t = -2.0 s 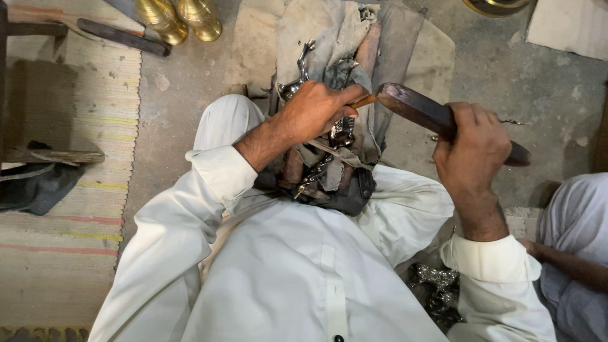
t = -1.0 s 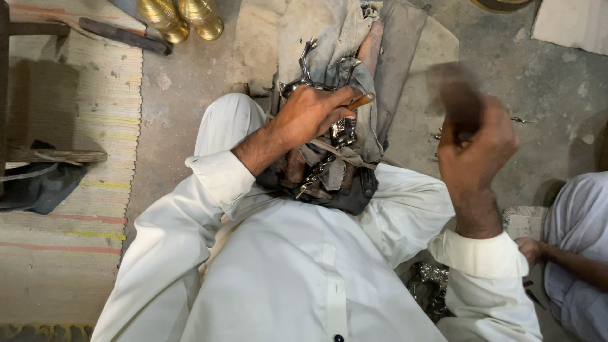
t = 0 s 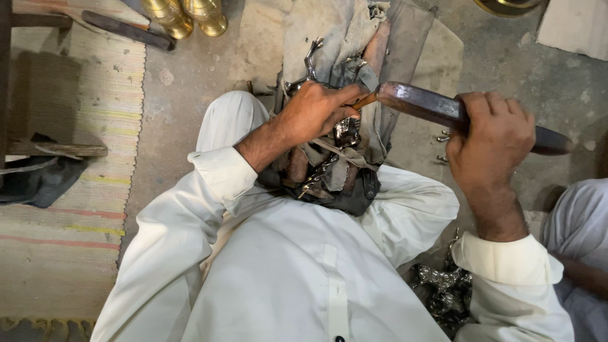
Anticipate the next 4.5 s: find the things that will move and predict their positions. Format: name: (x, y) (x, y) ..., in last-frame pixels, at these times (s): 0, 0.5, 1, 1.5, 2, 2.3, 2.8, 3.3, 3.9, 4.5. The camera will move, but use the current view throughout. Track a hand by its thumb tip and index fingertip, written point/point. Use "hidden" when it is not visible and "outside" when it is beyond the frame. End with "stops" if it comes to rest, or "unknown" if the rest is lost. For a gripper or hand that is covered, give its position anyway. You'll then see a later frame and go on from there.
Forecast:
dark wooden mallet stick: (470, 117) (461, 113) (459, 108) (467, 115) (469, 116) (455, 116) (458, 120) (480, 107) (472, 108) (409, 169)
small chisel with orange-brown handle: (363, 102) (356, 107) (361, 105) (359, 106) (358, 103) (354, 109) (353, 112) (358, 112) (358, 110) (317, 88)
left hand: (356, 114)/(360, 93) (353, 117)/(356, 97) (355, 118)/(360, 96) (356, 118)/(362, 96) (354, 112)/(361, 91) (345, 118)/(353, 99) (339, 120)/(355, 103) (345, 121)/(358, 102) (341, 118)/(357, 98) (328, 105)/(323, 84)
right hand: (461, 127)/(463, 108) (458, 124)/(465, 110) (460, 125)/(458, 104) (457, 123)/(460, 107) (464, 129)/(465, 109) (452, 123)/(457, 108) (457, 131)/(453, 110) (461, 122)/(465, 106) (460, 116)/(476, 105) (395, 166)/(395, 157)

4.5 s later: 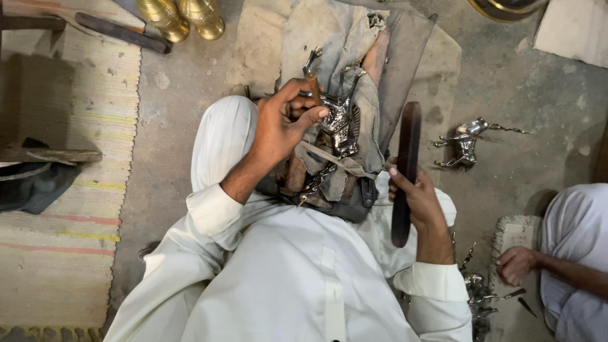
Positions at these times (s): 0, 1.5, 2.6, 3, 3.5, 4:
dark wooden mallet stick: (406, 173) (462, 115) (388, 210) hidden hidden hidden
small chisel with orange-brown handle: (314, 93) (356, 108) (289, 92) (321, 184) (312, 190) (292, 150)
left hand: (325, 110)/(320, 89) (356, 117)/(353, 100) (302, 109)/(296, 93) (323, 192)/(319, 180) (310, 198)/(318, 180) (312, 161)/(298, 127)
right hand: (392, 170)/(393, 161) (458, 123)/(460, 109) (373, 199)/(375, 190) (408, 142)/(403, 138) (375, 94)/(377, 84) (374, 88)/(368, 88)

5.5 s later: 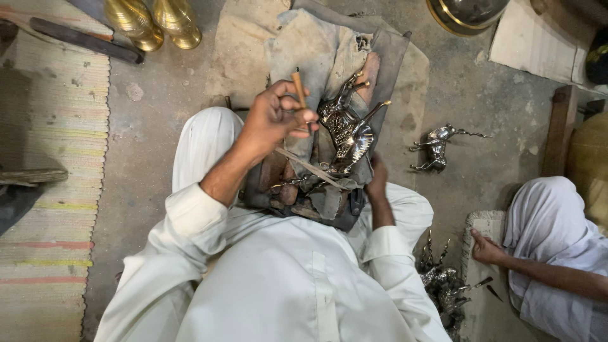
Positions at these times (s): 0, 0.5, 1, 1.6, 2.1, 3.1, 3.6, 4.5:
dark wooden mallet stick: hidden (383, 172) (457, 144) (475, 130) (474, 138) (476, 142) (448, 155) (469, 159)
small chisel with orange-brown handle: (300, 92) (364, 108) (371, 116) (373, 117) (371, 120) (375, 127) (384, 126) (386, 130)
left hand: (310, 115)/(308, 97) (363, 128)/(367, 99) (367, 134)/(368, 109) (368, 135)/(368, 112) (367, 137)/(370, 112) (365, 141)/(374, 118) (375, 142)/(386, 121) (372, 146)/(382, 125)
right hand: (358, 147)/(354, 142) (383, 142)/(373, 147) (432, 155)/(444, 140) (470, 142)/(471, 122) (473, 136)/(481, 129) (478, 153)/(484, 143) (430, 169)/(445, 158) (456, 169)/(472, 158)

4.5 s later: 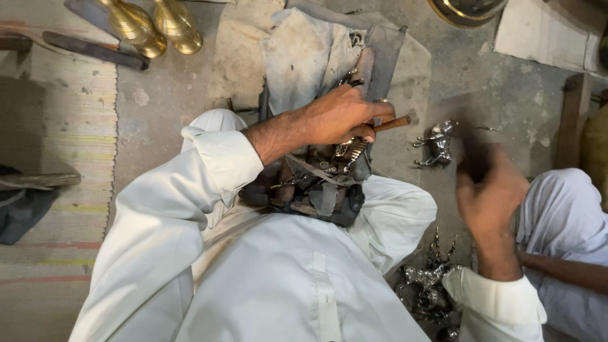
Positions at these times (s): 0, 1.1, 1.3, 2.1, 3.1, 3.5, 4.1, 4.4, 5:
dark wooden mallet stick: (475, 152) (474, 161) (490, 164) (470, 160) (483, 167) (497, 166) (449, 154) (446, 151) (454, 159)
small chisel with orange-brown handle: (388, 125) (390, 131) (390, 132) (389, 130) (387, 122) (376, 106) (384, 125) stops
left hand: (374, 142)/(384, 121) (375, 146)/(389, 125) (376, 146)/(389, 126) (375, 146)/(388, 125) (377, 139)/(391, 118) (369, 127)/(376, 100) (371, 143)/(383, 122) (371, 142)/(386, 119) (374, 144)/(388, 122)
right hand: (461, 163)/(477, 152) (456, 164)/(473, 159) (453, 168)/(474, 164) (463, 167)/(479, 161) (446, 172)/(467, 169) (456, 178)/(462, 171) (448, 158)/(464, 153) (444, 161)/(457, 148) (451, 162)/(463, 155)

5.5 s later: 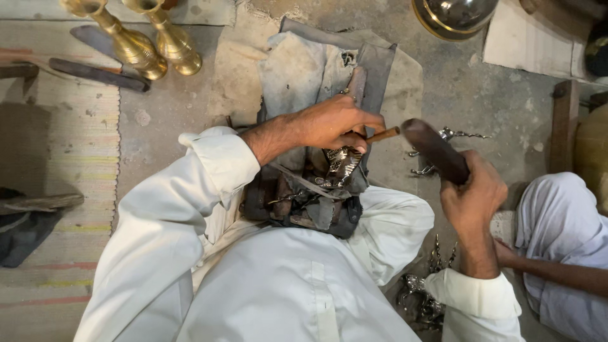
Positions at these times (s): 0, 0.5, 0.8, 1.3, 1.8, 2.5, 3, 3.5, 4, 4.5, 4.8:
dark wooden mallet stick: (448, 161) (462, 159) (469, 157) (457, 168) (446, 159) (481, 150) (469, 163) (474, 161) (469, 156) stops
right hand: (447, 173)/(458, 163) (455, 168)/(466, 155) (455, 165)/(469, 158) (460, 176)/(468, 164) (428, 180)/(439, 170) (454, 162)/(465, 150) (468, 173)/(475, 154) (475, 171)/(484, 159) (473, 169)/(479, 150) (470, 165)/(483, 150) (471, 165)/(486, 150)

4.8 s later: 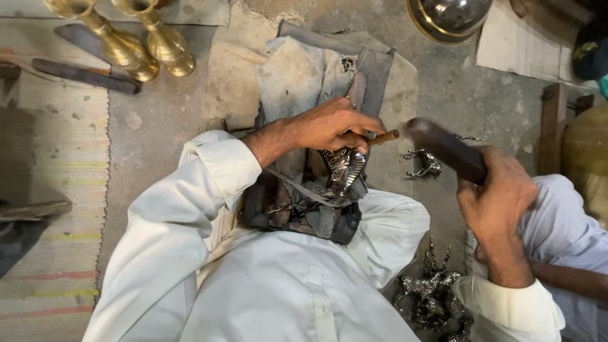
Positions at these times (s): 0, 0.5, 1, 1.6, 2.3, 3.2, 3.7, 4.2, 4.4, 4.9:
dark wooden mallet stick: (465, 161) (474, 160) (390, 230) hidden hidden hidden hidden (394, 176) (408, 159) (415, 124)
small chisel with orange-brown handle: (380, 139) (380, 139) (290, 169) (311, 197) (242, 169) (297, 130) (309, 129) (337, 132) stops
silver antelope figurine: (343, 161) (343, 161) (343, 161) (338, 148) (321, 159) (326, 163) stops
left hand: (373, 156)/(389, 135) (376, 154)/(392, 133) (284, 175)/(288, 172) (309, 204)/(302, 194) (258, 184)/(249, 166) (305, 145)/(303, 129) (317, 148)/(315, 131) (341, 149)/(337, 125) (339, 150)/(334, 129) (341, 150)/(336, 130)
right hand: (466, 169)/(481, 155) (466, 171)/(485, 156) (382, 224)/(387, 214) (362, 99)/(356, 101) (353, 152)/(348, 152) (350, 153)/(348, 147) (341, 158)/(335, 155) (384, 172)/(376, 161) (398, 179)/(391, 158) (413, 142)/(417, 121)

